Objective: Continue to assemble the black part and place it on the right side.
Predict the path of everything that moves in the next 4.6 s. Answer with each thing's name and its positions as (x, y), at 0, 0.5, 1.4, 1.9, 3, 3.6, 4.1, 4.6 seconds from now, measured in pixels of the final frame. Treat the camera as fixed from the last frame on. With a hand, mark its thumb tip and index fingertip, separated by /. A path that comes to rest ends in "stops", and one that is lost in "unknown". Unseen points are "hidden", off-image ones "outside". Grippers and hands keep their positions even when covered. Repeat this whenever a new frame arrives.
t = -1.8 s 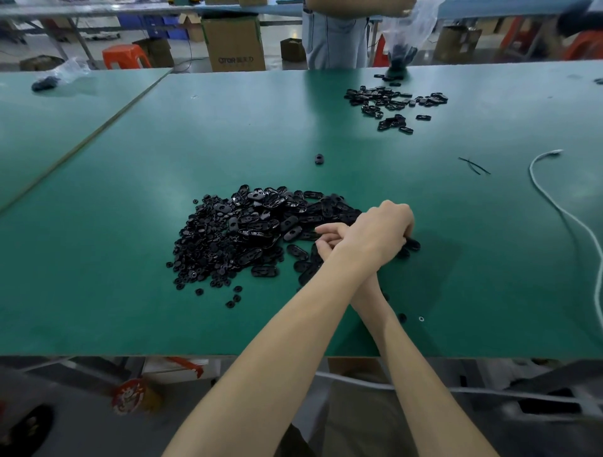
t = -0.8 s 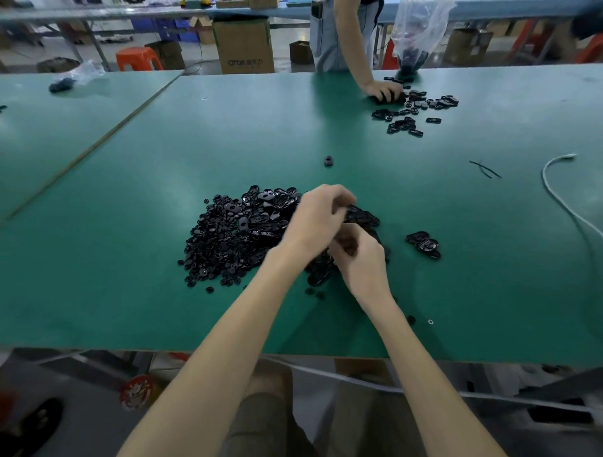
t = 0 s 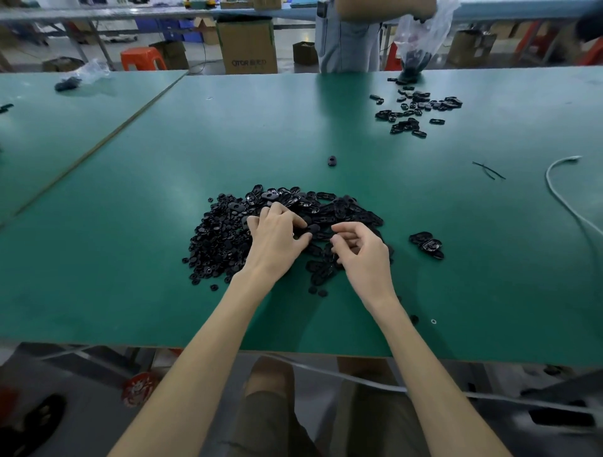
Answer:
black oval plastic part: hidden (323, 238) (325, 239) (324, 239) (332, 230) stops
left hand: (309, 231)/(303, 223) (263, 225)/(260, 217) (242, 223)/(249, 219) (238, 223)/(244, 221) (314, 226)/(316, 221) (322, 232)/(324, 227) (323, 236)/(326, 231) (320, 234)/(324, 223)

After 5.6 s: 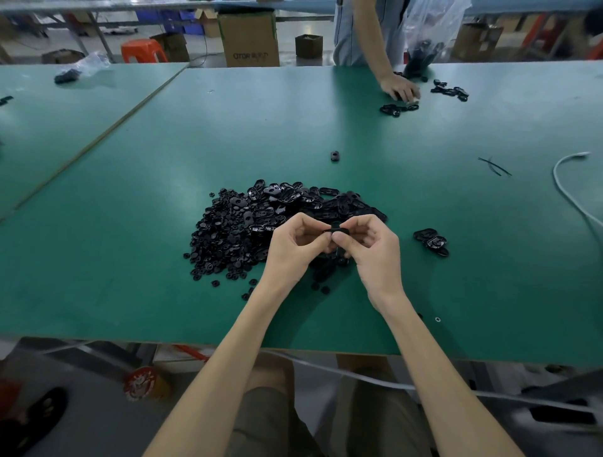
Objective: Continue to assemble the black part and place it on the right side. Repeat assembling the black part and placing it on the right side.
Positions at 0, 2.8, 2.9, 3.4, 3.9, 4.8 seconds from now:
black oval plastic part: (337, 231) (438, 237) stops
left hand: (329, 237)/(325, 233) (374, 190)/(385, 189) (336, 194)/(342, 195) (277, 230)/(277, 228) (318, 235)/(318, 231) (233, 229)/(235, 229)
right hand: (333, 235)/(344, 229) (350, 237)/(344, 238) (349, 236)/(340, 233) (345, 236)/(339, 231) (328, 237)/(331, 233) (336, 236)/(337, 233)

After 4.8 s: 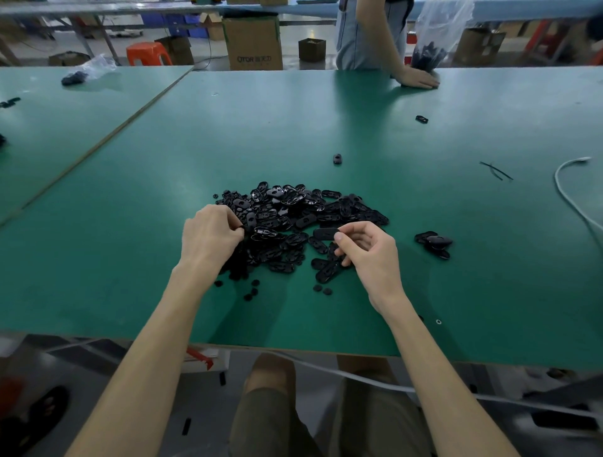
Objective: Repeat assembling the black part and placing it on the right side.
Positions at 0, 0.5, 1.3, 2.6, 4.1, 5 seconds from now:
left hand: (236, 229)/(238, 230) (247, 227)/(246, 225) (302, 225)/(303, 220) (322, 231)/(329, 227) (327, 235)/(325, 223) (320, 233)/(324, 221)
right hand: (337, 238)/(339, 234) (336, 237)/(339, 235) (338, 236)/(340, 233) (338, 236)/(338, 234) (344, 231)/(344, 225) (347, 229)/(346, 226)

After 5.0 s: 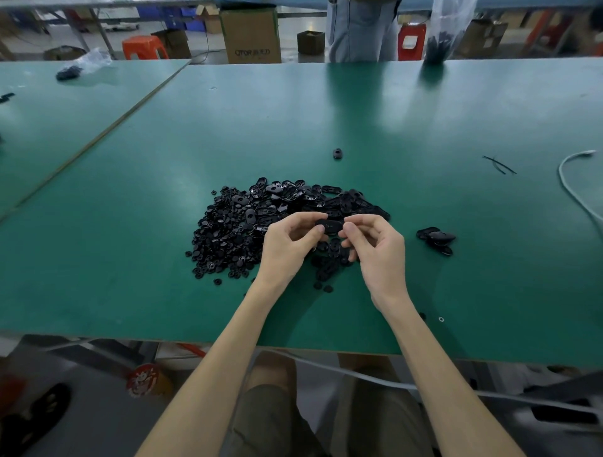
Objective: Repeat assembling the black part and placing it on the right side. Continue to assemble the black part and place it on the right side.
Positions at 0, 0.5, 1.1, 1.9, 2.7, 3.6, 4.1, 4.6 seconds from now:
black oval plastic part: (331, 226) (334, 228) (338, 229) (337, 226) (325, 234) (336, 231) (436, 225) (442, 204)
left hand: (321, 230)/(325, 218) (325, 227)/(328, 219) (330, 233)/(331, 225) (327, 232)/(331, 222) (324, 239)/(327, 232) (330, 235)/(333, 227) (427, 221)/(431, 216) (349, 203)/(365, 196)
right hand: (348, 226)/(347, 223) (344, 230)/(342, 227) (341, 230)/(344, 229) (337, 230)/(347, 223) (335, 236)/(334, 231) (341, 232)/(341, 226) unknown

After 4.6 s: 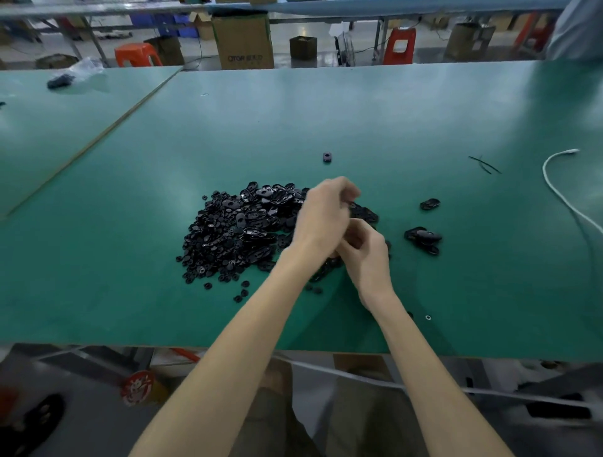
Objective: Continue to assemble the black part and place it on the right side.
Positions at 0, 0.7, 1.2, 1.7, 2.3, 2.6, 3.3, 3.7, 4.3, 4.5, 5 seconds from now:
left hand: (338, 204)/(353, 197) (322, 236)/(327, 229) (236, 231)/(232, 227) (237, 223)/(230, 228) (238, 226)/(237, 227) (294, 225)/(293, 222) (316, 232)/(314, 231) (317, 232)/(314, 232) (320, 238)/(319, 238) (319, 237)/(318, 237) (317, 232)/(316, 235)
right hand: (335, 238)/(332, 229) (333, 225)/(329, 225) (329, 237)/(330, 227) (328, 238)/(330, 227) (327, 238)/(329, 227) (327, 238)/(331, 226) (328, 234)/(335, 224) (325, 237)/(334, 226) stops

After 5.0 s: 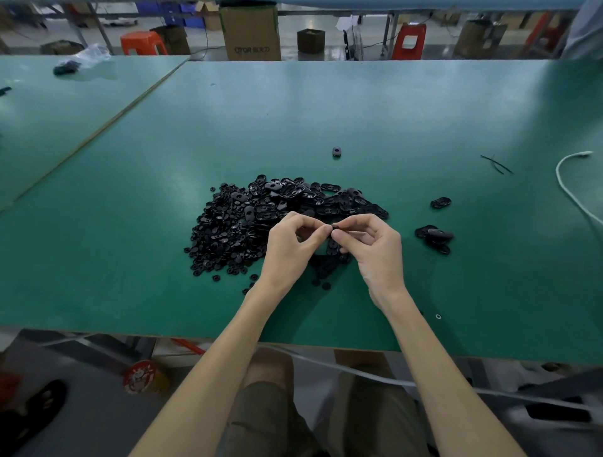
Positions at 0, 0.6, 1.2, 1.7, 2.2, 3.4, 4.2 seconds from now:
left hand: (327, 227)/(326, 230) (328, 226)/(323, 230) (328, 229)/(317, 229) (327, 226)/(324, 221) (325, 225)/(327, 211) (321, 231)/(330, 217) (324, 233)/(329, 222)
right hand: (332, 234)/(342, 227) (331, 235)/(341, 227) (331, 234)/(339, 226) (335, 233)/(337, 223) (327, 239)/(332, 235) (337, 227)/(338, 225) (336, 227)/(338, 225)

